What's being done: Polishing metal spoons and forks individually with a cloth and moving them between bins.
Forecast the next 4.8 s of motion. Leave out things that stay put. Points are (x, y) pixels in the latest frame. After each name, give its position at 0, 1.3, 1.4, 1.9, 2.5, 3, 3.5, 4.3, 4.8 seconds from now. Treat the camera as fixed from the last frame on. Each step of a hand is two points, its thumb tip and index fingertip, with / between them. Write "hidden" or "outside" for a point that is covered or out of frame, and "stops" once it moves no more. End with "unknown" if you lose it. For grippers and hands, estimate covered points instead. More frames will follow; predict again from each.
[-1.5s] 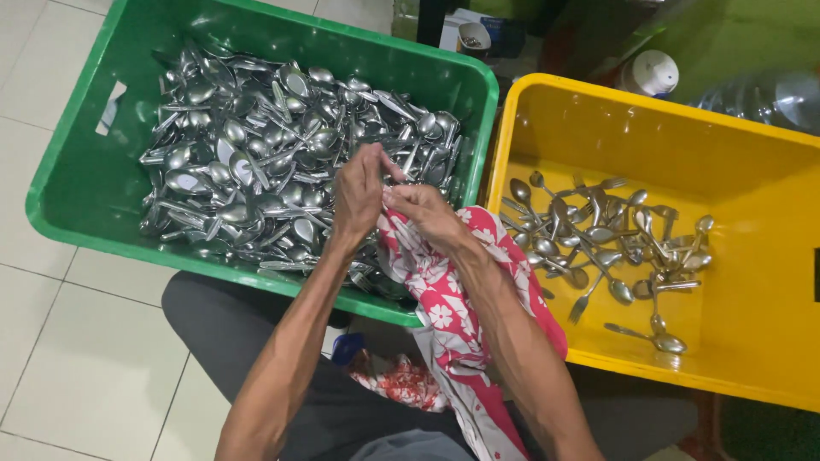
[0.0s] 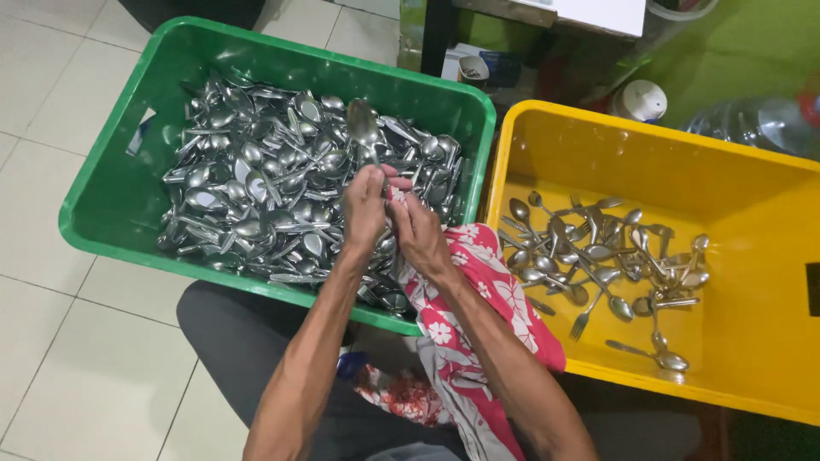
metal spoon: (368, 143) (390, 212) (391, 208) (385, 246) (390, 195) (366, 194) (364, 193) (387, 209) (391, 242)
left hand: (379, 171)/(398, 174) (373, 236)/(386, 231) (372, 235)/(383, 226) (376, 183)/(405, 182) (366, 159)/(386, 176) (332, 142)/(340, 147) (358, 202)/(376, 208) (373, 240)/(378, 221) (359, 202)/(366, 195)
right hand: (388, 203)/(391, 218) (409, 179)/(404, 173) (418, 174)/(409, 183) (386, 205)/(386, 216) (387, 214)/(380, 213) (387, 219)/(393, 237) (405, 198)/(401, 183) (405, 188)/(399, 188) (393, 207)/(396, 230)

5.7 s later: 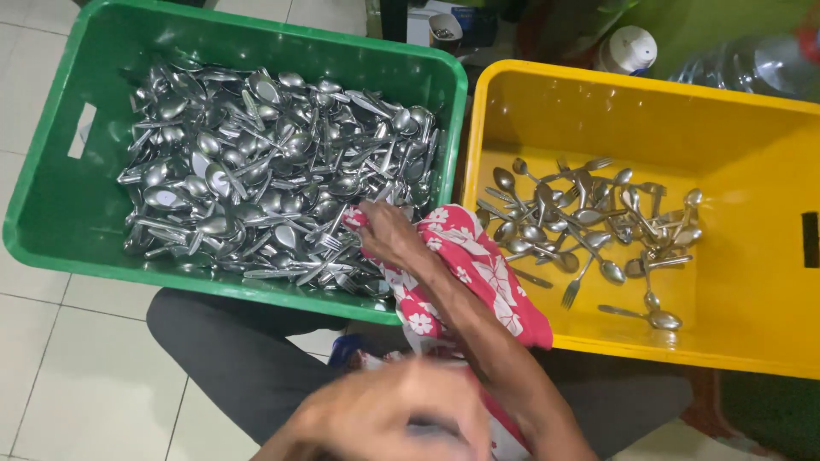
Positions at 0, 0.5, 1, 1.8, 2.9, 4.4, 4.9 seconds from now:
pink and white floral cloth: (461, 282) (438, 297) (435, 295) (444, 303) (447, 303) (447, 298) (449, 311)
metal fork: hidden hidden hidden hidden (354, 213) (353, 200) (338, 219)
right hand: (363, 232)/(363, 225) (386, 163)/(386, 157) (382, 166)/(380, 159) (381, 174)/(378, 169) (374, 169)/(369, 174) (409, 148)/(404, 139) (351, 202)/(354, 207)

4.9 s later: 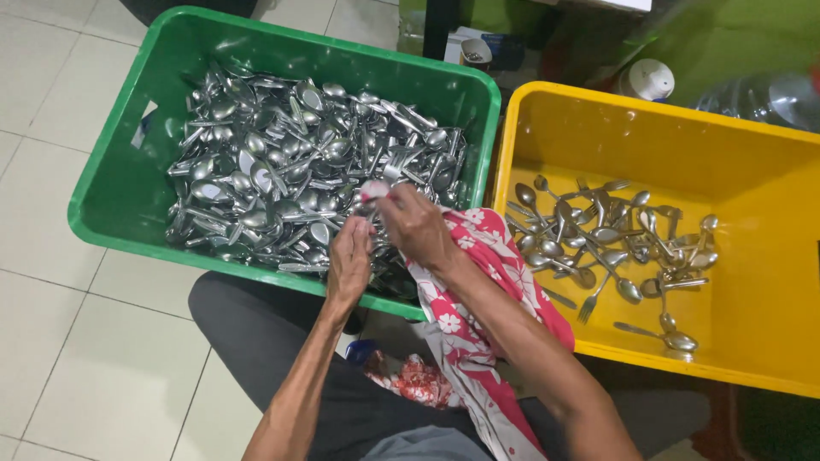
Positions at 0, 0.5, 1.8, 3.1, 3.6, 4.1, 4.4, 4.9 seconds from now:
metal fork: (369, 218) (393, 180) (377, 160) (391, 176) (368, 203) (389, 217) (386, 203) (381, 191)
left hand: (362, 223)/(374, 236) (387, 218)/(399, 225) (392, 175)/(402, 192) (377, 202)/(390, 217) (364, 223)/(376, 220) (381, 233)/(399, 235) (383, 216)/(355, 198) (383, 184)/(394, 200)
right hand: (382, 203)/(385, 208) (421, 177)/(415, 181) (401, 199)/(400, 219) (397, 181)/(400, 178) (436, 163)/(429, 159) (423, 165)/(416, 165) (402, 202)/(398, 194) (382, 198)/(381, 216)

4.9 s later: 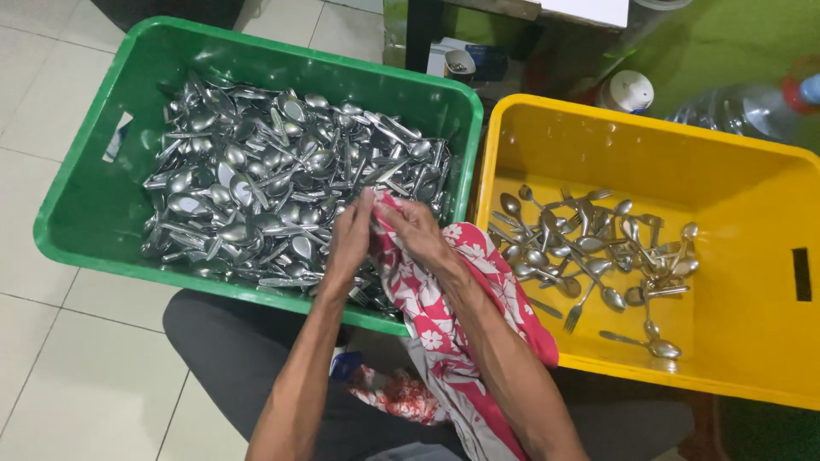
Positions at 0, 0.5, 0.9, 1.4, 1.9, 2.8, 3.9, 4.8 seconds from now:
metal fork: (373, 205) (349, 208) (346, 207) (379, 176) (359, 202) (362, 235) hidden hidden
left hand: (375, 199)/(386, 213) (328, 173)/(359, 183) (318, 167)/(352, 176) (406, 234)/(418, 228) (322, 184)/(338, 174) (357, 252)/(370, 249) (470, 259)/(473, 228) (375, 169)/(371, 168)
right hand: (374, 212)/(373, 230) (376, 236)/(383, 254) (377, 235)/(385, 252) (396, 199)/(395, 222) (384, 211)/(380, 225) (376, 220)/(374, 216) (383, 261)/(394, 213) (378, 236)/(381, 232)

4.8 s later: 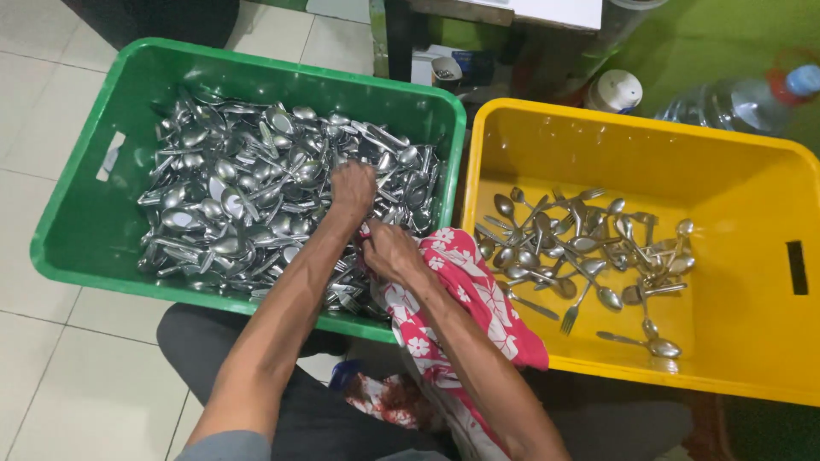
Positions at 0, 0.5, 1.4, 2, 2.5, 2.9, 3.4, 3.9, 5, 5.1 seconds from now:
pink and white floral cloth: (456, 323) (452, 319) (445, 328) stops
metal fork: hidden hidden (362, 248) (369, 236) (381, 239) (382, 258) (348, 230) (385, 256) (380, 225) (395, 188)
left hand: (364, 178)/(360, 177) (360, 183)/(359, 185) (344, 274)/(359, 279) (350, 272)/(367, 275) (370, 277)/(384, 285) (370, 285)/(384, 300) (343, 269)/(358, 277) (380, 286)/(388, 302) (380, 221)/(366, 216) (391, 237)/(406, 258)
right hand: (366, 245)/(370, 241) (363, 249)/(366, 243) (392, 203)/(381, 190) (411, 202)/(399, 206) (403, 196)/(400, 194) (389, 202)/(383, 203) (388, 206)/(381, 210) (385, 201)/(388, 216) (396, 198)/(389, 216) (405, 194)/(400, 214)

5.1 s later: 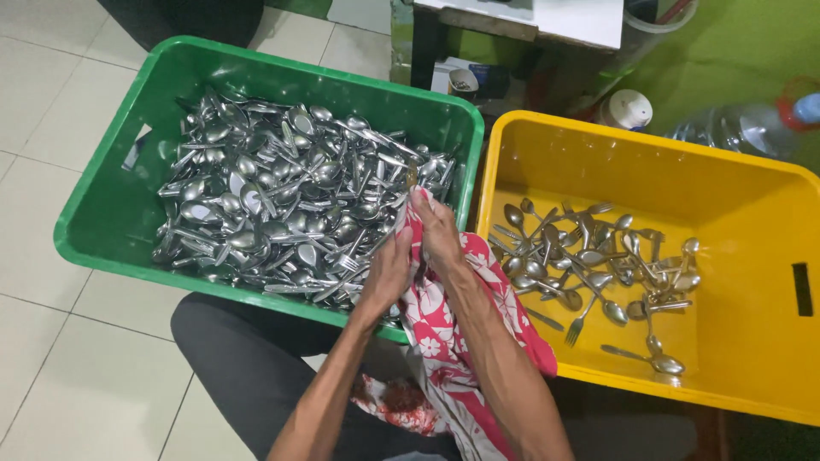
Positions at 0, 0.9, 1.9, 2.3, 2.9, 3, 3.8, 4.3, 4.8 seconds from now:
metal fork: (411, 186) hidden (422, 210) (425, 214) (473, 225) (477, 223) (446, 217) (451, 217) (466, 222)
left hand: (405, 233)/(418, 255) (387, 208)/(396, 223) (418, 237)/(429, 244) (426, 244)/(435, 260) (410, 306)/(390, 322) (384, 278)/(374, 308) (419, 249)/(443, 258) (432, 277)/(437, 270) (452, 295)/(450, 292)
right hand: (421, 192)/(414, 212) (389, 233)/(386, 223) (426, 179)/(426, 197) (437, 173)/(432, 191) (499, 165)/(489, 178) (489, 177)/(484, 182) (421, 207)/(420, 212) (459, 179)/(451, 197) (481, 178)/(463, 201)

